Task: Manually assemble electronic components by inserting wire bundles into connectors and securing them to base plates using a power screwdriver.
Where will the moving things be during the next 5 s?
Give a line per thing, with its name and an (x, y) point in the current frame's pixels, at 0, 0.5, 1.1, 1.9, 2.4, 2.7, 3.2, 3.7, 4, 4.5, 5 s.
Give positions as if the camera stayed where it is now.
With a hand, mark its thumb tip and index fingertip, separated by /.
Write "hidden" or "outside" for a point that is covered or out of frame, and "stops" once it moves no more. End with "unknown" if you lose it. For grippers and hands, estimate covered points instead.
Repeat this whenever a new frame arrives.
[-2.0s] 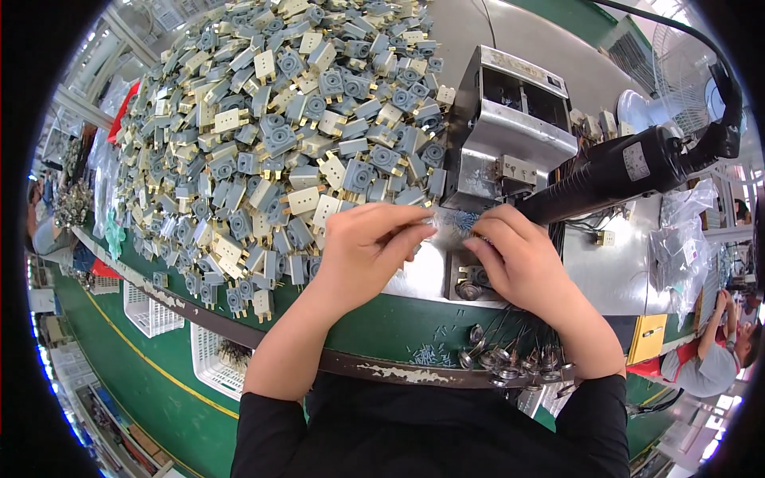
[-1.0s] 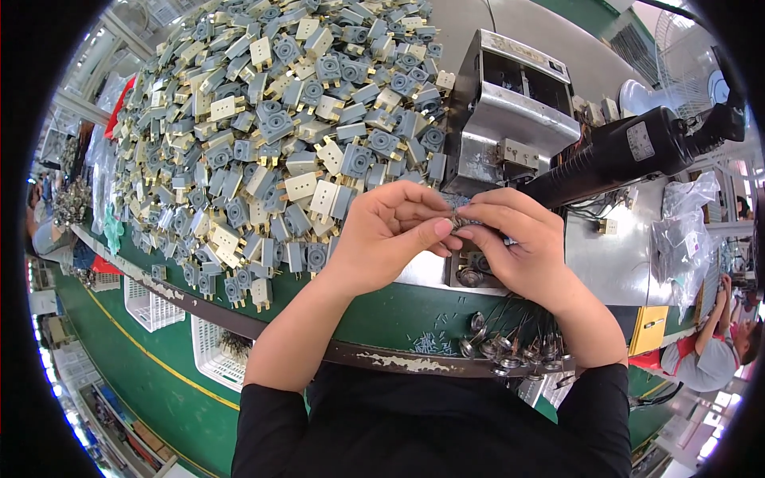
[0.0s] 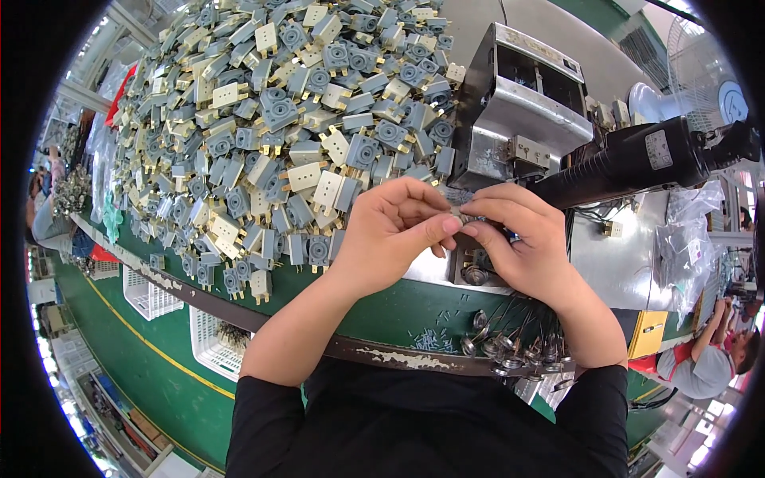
round metal capsule with black wire: (475, 275) (475, 275) (475, 275) (475, 275) (475, 275) (475, 275) (475, 275) (502, 258) (545, 226) (520, 232) (490, 245)
left hand: (450, 221)/(443, 204) (447, 238)/(441, 218) (439, 219)/(442, 197) (446, 225)/(444, 199) (439, 219)/(445, 206) (441, 207)/(444, 191) (417, 177)/(432, 158) (473, 246)/(482, 230) (479, 258)/(481, 242) (480, 270)/(481, 252) (495, 278)/(488, 238)
right hand: (472, 226)/(467, 207) (472, 233)/(473, 219) (485, 219)/(483, 213) (469, 237)/(469, 222) (491, 218)/(492, 213) (505, 235)/(505, 224) (509, 229)/(512, 216) (536, 276)/(535, 262) (569, 258)/(555, 244) (546, 260)/(546, 241) (527, 257)/(522, 244)

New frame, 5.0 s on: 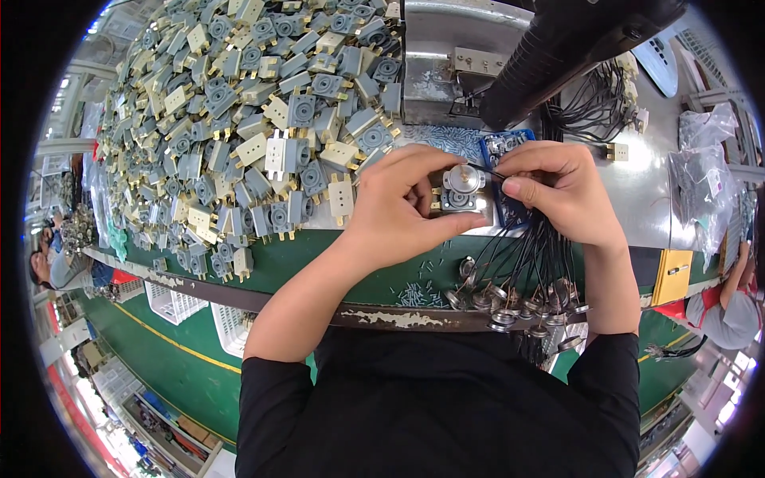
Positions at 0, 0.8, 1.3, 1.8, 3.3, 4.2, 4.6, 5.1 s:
black power screwdriver: (562, 50) (562, 50) (562, 50) (562, 50) (562, 50) outside outside (584, 4)
round metal capsule with black wire: (464, 182) (461, 197) (462, 203) (466, 203) (465, 199) (469, 205) stops
left hand: (472, 218)/(457, 174) (464, 212)/(465, 179) (464, 215)/(469, 186) (464, 218)/(470, 187) (468, 216)/(470, 182) (467, 218)/(473, 189) stops
right hand: (506, 189)/(499, 175) (501, 202)/(496, 189) (498, 204)/(485, 191) (509, 192)/(491, 179) (491, 186)/(469, 147) unknown

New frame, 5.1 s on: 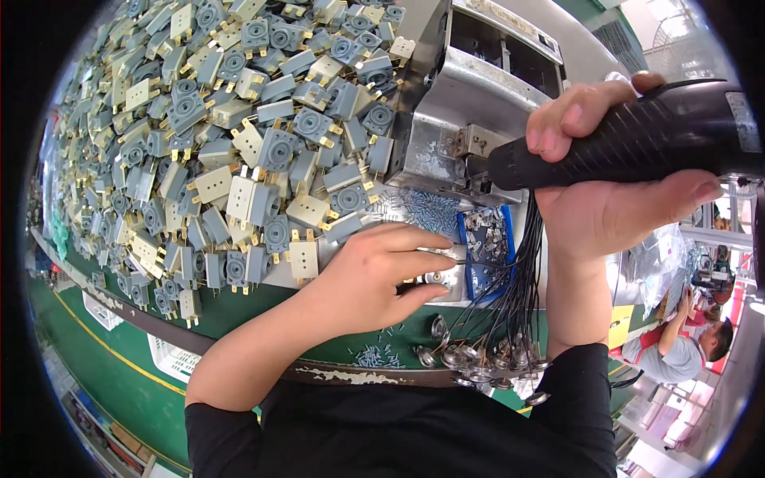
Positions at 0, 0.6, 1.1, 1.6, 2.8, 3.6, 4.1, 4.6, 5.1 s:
black power screwdriver: (633, 139) (602, 276) (604, 278) (597, 302) (638, 120) (633, 172) (577, 262) (576, 270) (556, 296)
right hand: (716, 243)/(626, 63) (661, 418)/(628, 130) (654, 389)/(617, 143) (614, 413)/(610, 249) (728, 175)/(612, 32) (736, 260)/(626, 47) (646, 432)/(588, 104) (629, 406)/(592, 166) (586, 437)/(535, 247)

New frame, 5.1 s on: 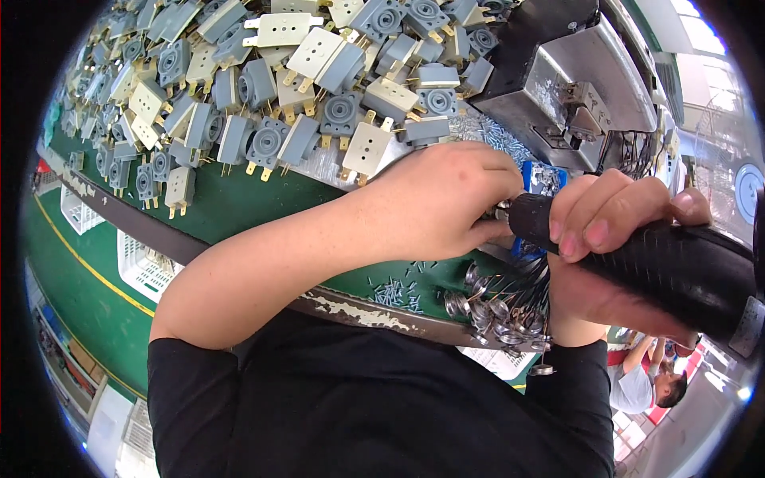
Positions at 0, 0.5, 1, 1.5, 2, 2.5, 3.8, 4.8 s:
black power screwdriver: (651, 257) (687, 242) (686, 173) (689, 146) stops
round metal capsule with black wire: (501, 212) (505, 213) (501, 227) (508, 227) (509, 215) hidden hidden hidden
grey and cream connector block: (488, 214) (488, 215) (485, 227) (492, 226) (492, 214) (674, 132) hidden hidden
left hand: (499, 232)/(507, 200) (499, 231)/(519, 196) (494, 243)/(507, 220) (502, 238)/(520, 215) (497, 229)/(524, 200) (442, 336)/(488, 298) (446, 318)/(474, 304) (448, 325)/(460, 308)

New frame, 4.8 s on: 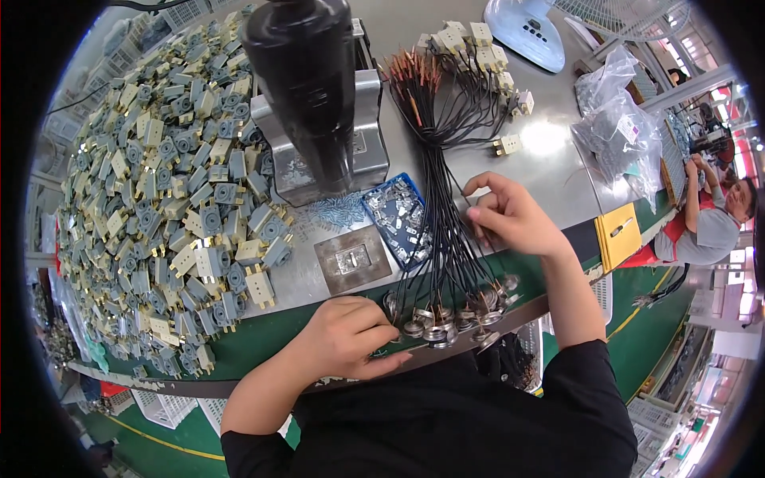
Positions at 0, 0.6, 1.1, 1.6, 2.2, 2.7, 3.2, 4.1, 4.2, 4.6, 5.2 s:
round metal capsule with black wire: hidden hidden hidden hidden (575, 305) (311, 323) (284, 297) (326, 292) (332, 294) (352, 303) (309, 275)
left hand: (401, 352)/(393, 336) (401, 356)/(393, 341) (390, 354)/(373, 335) (395, 381)/(393, 344) (380, 356)/(377, 337) (358, 339)/(331, 270) (275, 292)/(277, 295) (319, 299)/(340, 266) (335, 308)/(348, 271) (367, 320)/(366, 304) (290, 278)/(321, 261)
right hand: (470, 214)/(466, 201) (439, 195)/(457, 197) (447, 188)/(454, 188) (447, 207)/(440, 201) (464, 204)/(462, 195) (386, 267)/(371, 251) (350, 275)/(331, 267) (353, 291)/(367, 276) (348, 301)/(367, 280) (343, 318)/(374, 287) (351, 265)/(309, 255)

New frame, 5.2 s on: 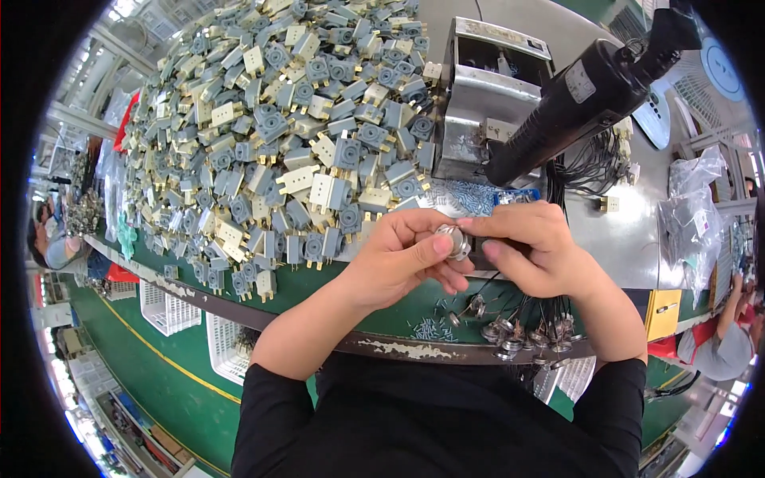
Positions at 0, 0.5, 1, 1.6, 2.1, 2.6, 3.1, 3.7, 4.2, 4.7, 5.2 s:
round metal capsule with black wire: (452, 241) (444, 219) (454, 227) (464, 240) (495, 255) (463, 257) (543, 222) (617, 212) (624, 227) (617, 242) (518, 248)
grey and cream connector block: (369, 231) hidden hidden hidden (378, 234) (374, 258) (407, 253) (478, 246) stops
left hand: (436, 237)/(463, 233) (445, 224)/(446, 201) (454, 235)/(462, 234) (467, 262)/(474, 244) (386, 255)/(372, 230) (370, 268)/(365, 223) (397, 265)/(404, 207) (479, 263)/(487, 233) (466, 249)/(475, 234) (424, 213)/(425, 209) (455, 221)/(469, 212)
right hand: (493, 247)/(463, 223) (480, 229)/(454, 207) (488, 237)/(466, 214) (494, 261)/(471, 226) (523, 240)/(522, 224) (521, 231)/(525, 225) (542, 230)/(545, 222) (548, 214)/(556, 210) (544, 220)/(550, 212) (542, 227)/(534, 222) (537, 256)/(529, 249)

